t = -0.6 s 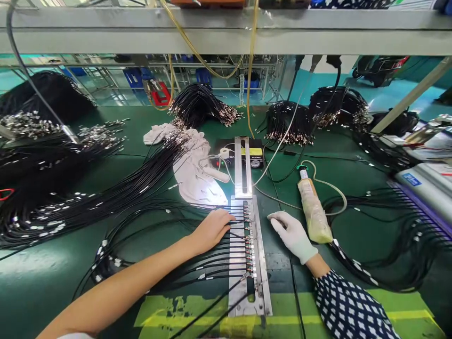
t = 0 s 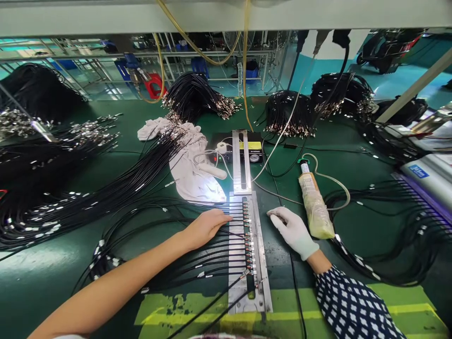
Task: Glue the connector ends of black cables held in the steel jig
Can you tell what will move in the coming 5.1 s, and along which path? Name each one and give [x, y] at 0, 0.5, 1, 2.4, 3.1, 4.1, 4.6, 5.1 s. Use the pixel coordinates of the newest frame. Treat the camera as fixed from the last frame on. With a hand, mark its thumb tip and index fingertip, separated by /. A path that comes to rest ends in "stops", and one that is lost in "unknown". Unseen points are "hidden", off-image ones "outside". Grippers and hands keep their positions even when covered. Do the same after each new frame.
black cable with metal connector: [235, 219] [236, 222] [233, 222] [235, 229] hidden hidden hidden hidden
black cable with metal connector: [215, 299] [215, 299] [215, 299] [215, 299] [213, 293] [226, 282] [233, 282] [234, 290]
black cable with metal connector: [227, 310] [227, 310] [227, 310] [227, 310] [222, 317] [223, 317] outside outside
left hand: [226, 221]/[233, 221] [220, 224]/[233, 221] [222, 234]/[230, 226] [218, 235]/[232, 229] [216, 292]/[219, 295] [213, 287]/[232, 282] [227, 285]/[231, 283] [220, 294]/[232, 294]
right hand: [273, 216]/[268, 217] [264, 225]/[248, 220] [264, 225]/[249, 219] [269, 233]/[253, 227] outside/[259, 330] [271, 292]/[262, 281] [270, 321]/[267, 318] [266, 296]/[263, 291]

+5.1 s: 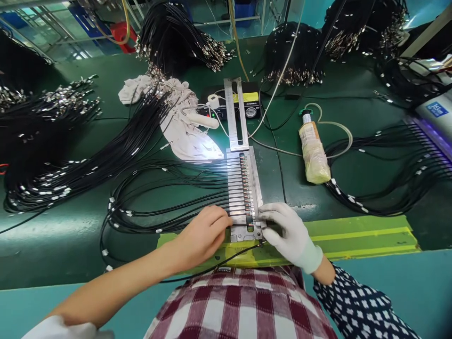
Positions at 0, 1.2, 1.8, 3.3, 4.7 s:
black cable with metal connector: [234, 223] [217, 218] [217, 218] [234, 221] [227, 223]
black cable with metal connector: [233, 256] [243, 241] [244, 243] [236, 256] [240, 225]
left hand: [222, 226]/[233, 227] [244, 231]/[244, 242] [251, 233]/[245, 241] [221, 224]/[236, 221] [223, 226]/[237, 225]
right hand: [263, 225]/[260, 223] [253, 233]/[255, 245] [253, 234]/[256, 246] [274, 214]/[264, 216] [269, 216]/[266, 216]

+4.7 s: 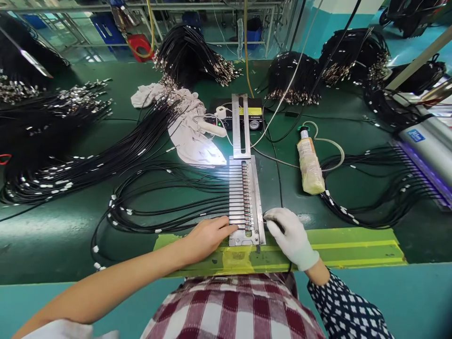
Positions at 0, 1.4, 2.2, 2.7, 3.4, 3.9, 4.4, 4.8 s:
glue syringe with green clip: [304, 135] [308, 134] [371, 137] [327, 187] [412, 181] [340, 176] [292, 166] [288, 173]
tape-wrapped syringe sleeve: [310, 167] [312, 165] [300, 190] [274, 214] [298, 156] [303, 149] stops
black cable with metal connector: [239, 229] hidden hidden hidden hidden [225, 228] stops
left hand: [222, 229]/[236, 229] [236, 232]/[251, 229] [241, 228]/[254, 223] [261, 252]/[270, 212] [301, 166]/[299, 144] [246, 164]/[247, 161] [235, 168]/[237, 166] [234, 167]/[236, 163]
right hand: [268, 221]/[265, 221] [305, 177]/[302, 171] [336, 176]/[328, 151] [359, 192]/[320, 182] outside/[429, 165] [319, 174]/[313, 169] [263, 157]/[262, 155] [258, 163]/[256, 159]

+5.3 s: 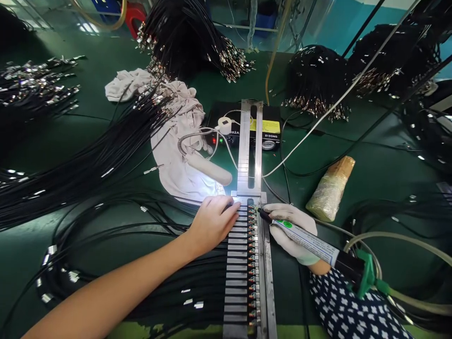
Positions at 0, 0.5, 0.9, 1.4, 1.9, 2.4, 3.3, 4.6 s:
glue syringe with green clip: [316, 246] [320, 248] [321, 248] [318, 245] [319, 246] [329, 252] [321, 251] [330, 260]
right hand: [270, 225]/[270, 219] [271, 226]/[271, 220] [271, 225]/[272, 220] [271, 223]/[271, 218] [272, 226]/[272, 221] [277, 228]/[276, 224] [273, 229]/[273, 226] [278, 234]/[278, 227]

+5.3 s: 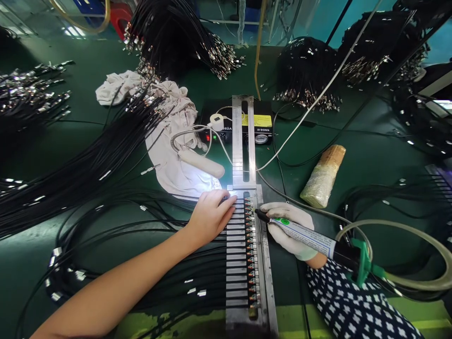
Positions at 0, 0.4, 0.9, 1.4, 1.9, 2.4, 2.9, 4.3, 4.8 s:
glue syringe with green clip: [314, 240] [314, 241] [316, 243] [314, 241] [316, 243] [319, 243] [317, 248] [318, 248] [327, 261]
right hand: [268, 224]/[267, 218] [268, 224]/[268, 220] [269, 225]/[268, 220] [268, 225]/[267, 219] [269, 226]/[269, 219] [272, 226]/[271, 222] [269, 229]/[269, 224] [269, 231]/[268, 224] [275, 236]/[275, 228]

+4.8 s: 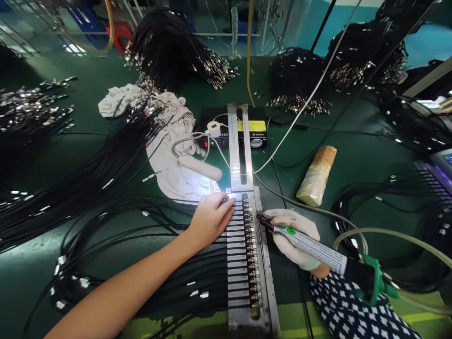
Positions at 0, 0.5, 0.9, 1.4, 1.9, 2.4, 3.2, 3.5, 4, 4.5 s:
glue syringe with green clip: [321, 252] [310, 252] [312, 254] [313, 255] [312, 252] [326, 266] [315, 262] stops
right hand: [272, 233]/[272, 225] [268, 236]/[267, 230] [269, 238]/[267, 232] [269, 238]/[267, 233] [267, 235]/[267, 230] [274, 244]/[272, 237] [270, 245]/[268, 239] [271, 245]/[268, 239] [271, 244]/[269, 237] [270, 241]/[268, 235]

